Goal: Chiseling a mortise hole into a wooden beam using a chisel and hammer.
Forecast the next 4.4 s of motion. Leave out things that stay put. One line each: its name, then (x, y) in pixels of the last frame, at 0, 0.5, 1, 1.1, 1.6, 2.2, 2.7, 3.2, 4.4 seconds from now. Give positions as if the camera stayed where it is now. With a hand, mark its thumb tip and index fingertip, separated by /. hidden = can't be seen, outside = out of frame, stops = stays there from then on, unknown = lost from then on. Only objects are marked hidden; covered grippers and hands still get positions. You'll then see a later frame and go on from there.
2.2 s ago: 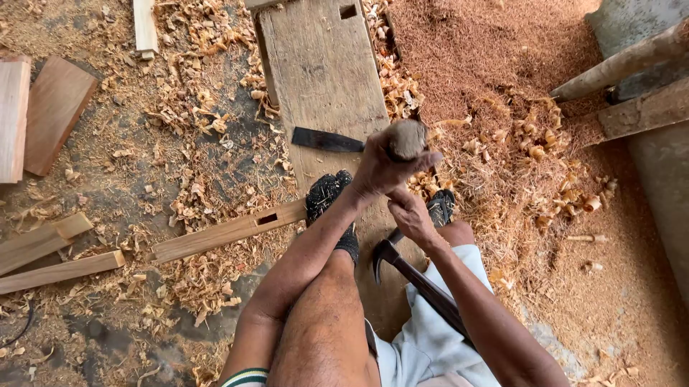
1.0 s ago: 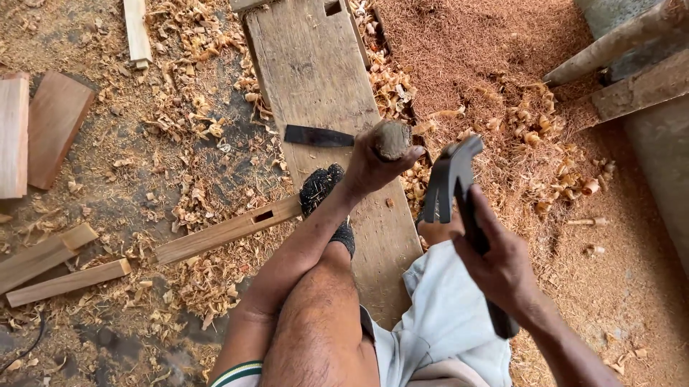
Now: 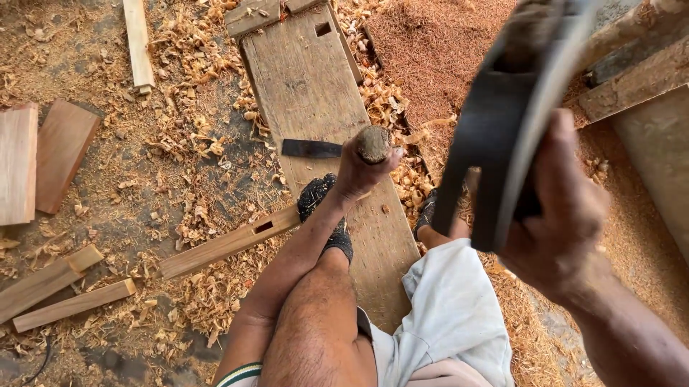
claw hammer: (517, 140) (462, 124) (429, 199) (443, 211) (453, 218) (456, 222) (451, 224) (459, 210) (428, 205)
narrow chisel: (371, 153) (367, 146) (340, 136) (353, 136) (368, 146) (365, 135) (384, 158) (373, 148) (349, 144)
left hand: (398, 153)/(392, 150) (394, 148)/(387, 142) (372, 124)/(365, 121) (378, 128)/(373, 128) (400, 146)/(387, 144) (387, 131)/(381, 134) (407, 153)/(396, 144) (398, 149)/(394, 149) (362, 139)/(352, 135)
right hand: (484, 173)/(544, 109) (451, 160)/(447, 105) (432, 221)/(426, 175) (434, 230)/(441, 182) (449, 239)/(454, 189) (451, 242)/(457, 191) (446, 242)/(452, 192) (455, 230)/(460, 177) (428, 226)/(427, 177)

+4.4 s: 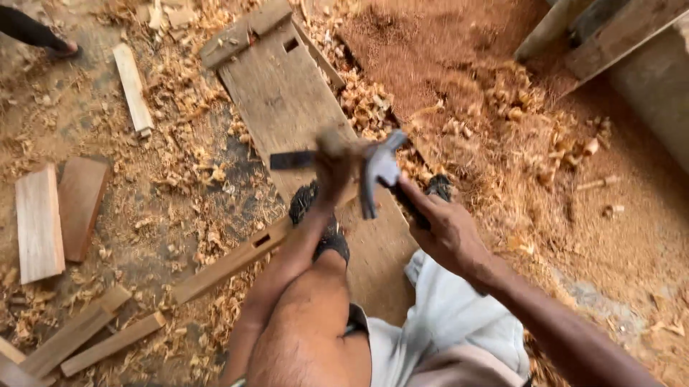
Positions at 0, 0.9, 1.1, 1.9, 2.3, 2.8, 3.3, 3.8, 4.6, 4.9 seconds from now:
claw hammer: (407, 202) (436, 310) stops
narrow chisel: (337, 153) (394, 231) (436, 226) (452, 290) (465, 284) (467, 281) (463, 271) (466, 261) (408, 200) (406, 210)
wide chisel: (307, 159) (307, 159) (307, 159) (307, 159) (307, 159) (307, 159) (307, 159) (307, 159) (307, 159) (330, 167)
wooden beam with mortise: (265, 236) (265, 236) (265, 236) (282, 245) (109, 241) (294, 206) (291, 244) (297, 265) (285, 261) (285, 261)
left hand: (348, 146)/(338, 144) (414, 259)/(406, 204) (329, 236)/(309, 211) (249, 251)/(259, 246) (177, 258)/(156, 245) (296, 251)/(285, 204) (294, 261)/(300, 226) (298, 269)/(303, 245) (303, 205)/(296, 209) (352, 172)/(372, 154)
right hand: (416, 222)/(405, 175) (407, 178)/(372, 199) (432, 178)/(421, 180) (455, 243)/(444, 248) (459, 241)/(449, 245) (456, 248)/(449, 250) (452, 245)/(446, 250) (455, 251)/(455, 245) (421, 228)/(427, 210) (438, 264)/(446, 222)

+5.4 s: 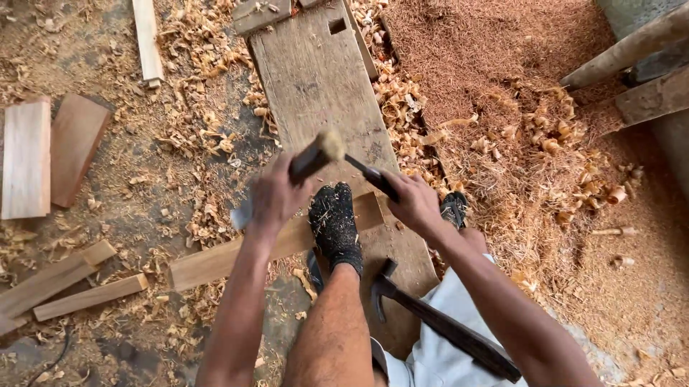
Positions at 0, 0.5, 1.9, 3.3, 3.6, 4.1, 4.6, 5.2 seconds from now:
narrow chisel: (377, 178) (322, 145) stops
wide chisel: (293, 175) (242, 259) (382, 153) (377, 156) (377, 156) (376, 155) (375, 156) (364, 145)
left hand: (307, 174)/(297, 160) (275, 255)/(267, 217) (417, 164)/(409, 135) (414, 162)/(403, 140) (414, 161)/(400, 140) (413, 162)/(400, 140) (412, 163)/(399, 142) (394, 142)/(388, 133)
right hand: (389, 196)/(381, 170) (380, 205)/(370, 186) (382, 194)/(380, 184) (378, 203)/(374, 192) (378, 204)/(375, 192) (377, 203)/(373, 192) (376, 204)/(374, 190) (381, 214)/(382, 193)

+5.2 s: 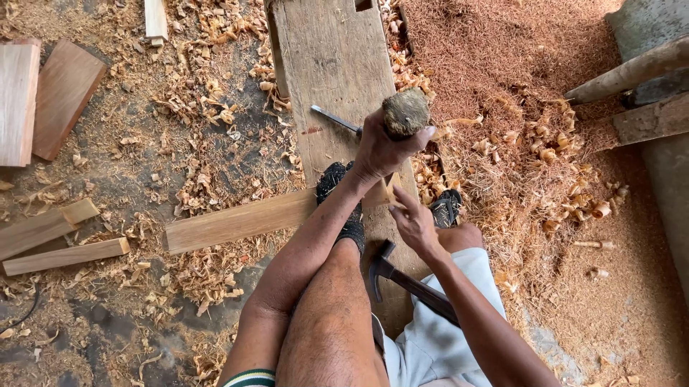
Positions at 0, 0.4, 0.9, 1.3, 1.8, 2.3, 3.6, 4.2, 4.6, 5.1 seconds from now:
claw hammer: (422, 291) (437, 289) (510, 257) (504, 264) (504, 260) (499, 265) (487, 277) (489, 275) (500, 254) (487, 167)
wide chisel: (399, 129) (410, 137) (407, 135) (408, 136) (408, 136) (410, 135) (412, 124) (408, 122) (407, 122) (396, 134)
left hand: (430, 131)/(423, 120) (438, 143)/(429, 136) (434, 139)/(426, 134) (434, 141)/(429, 134) (436, 142)/(429, 135) (436, 142)/(430, 134) (438, 128)/(440, 120) (433, 128)/(430, 124) (434, 127)/(425, 121) (430, 127)/(419, 97)
right hand: (392, 207)/(395, 186) (427, 287)/(407, 254) (477, 275)/(501, 217) (473, 274)/(500, 219) (471, 272)/(501, 219) (469, 274)/(496, 224) (455, 284)/(478, 236) (454, 280)/(478, 230) (458, 265)/(485, 209) (449, 188)/(444, 131)

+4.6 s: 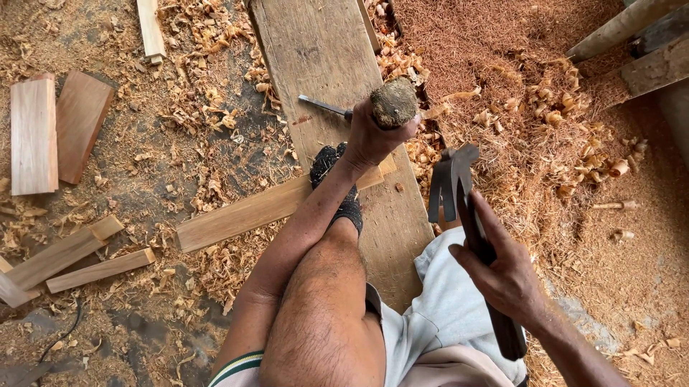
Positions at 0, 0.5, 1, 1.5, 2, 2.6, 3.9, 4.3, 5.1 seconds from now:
claw hammer: (478, 239) (426, 147) (676, 110) (472, 204) (475, 286) (478, 287) (480, 284) (480, 281) (500, 199)
wide chisel: (391, 116) (382, 129) (380, 115) (368, 95) (381, 105) (376, 107) (388, 132) stops
left hand: (418, 118)/(408, 113) (414, 118)/(400, 90) (405, 112)/(398, 108) (395, 90)/(392, 89) (410, 88)/(399, 97) (404, 95)/(396, 98) (416, 135)/(410, 132) (417, 137)/(413, 133) (410, 131)/(403, 128)
right hand: (455, 253)/(478, 194) (435, 177)/(421, 121) (450, 145)/(423, 97) (466, 221)/(476, 169) (461, 291)/(472, 256) (463, 289)/(473, 254) (461, 285)/(474, 250) (463, 284)/(475, 249) (472, 217)/(502, 146)

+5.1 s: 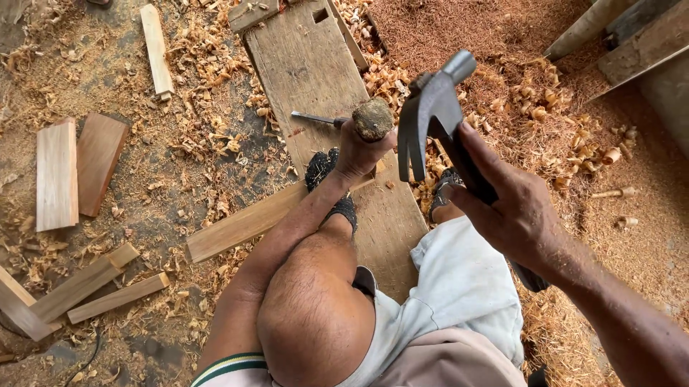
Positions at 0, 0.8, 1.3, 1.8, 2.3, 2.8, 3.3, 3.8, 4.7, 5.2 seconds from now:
claw hammer: (472, 174) (406, 132) (395, 140) (400, 79) (453, 193) (475, 220) (474, 220) (475, 221) (406, 138) (388, 151)
wide chisel: (370, 131) (364, 135) (359, 143) (363, 128) (348, 102) (361, 125) (358, 122) (358, 117) (357, 134) (350, 144)
left hand: (394, 131)/(387, 129) (388, 133)/(383, 114) (384, 133)/(388, 129) (385, 131)/(379, 122) (352, 84)/(351, 84) (384, 124)/(377, 130) (383, 119)/(376, 124) (379, 114)/(377, 119) (377, 128)/(372, 118) (362, 111)/(354, 107)
right hand: (450, 195)/(464, 126) (424, 146)/(391, 106) (420, 144)/(370, 122) (428, 116)/(388, 84) (454, 206)/(446, 156) (465, 234)/(471, 178) (466, 237)/(472, 181) (467, 237)/(474, 181) (418, 148)/(393, 91) (407, 163)/(378, 120)

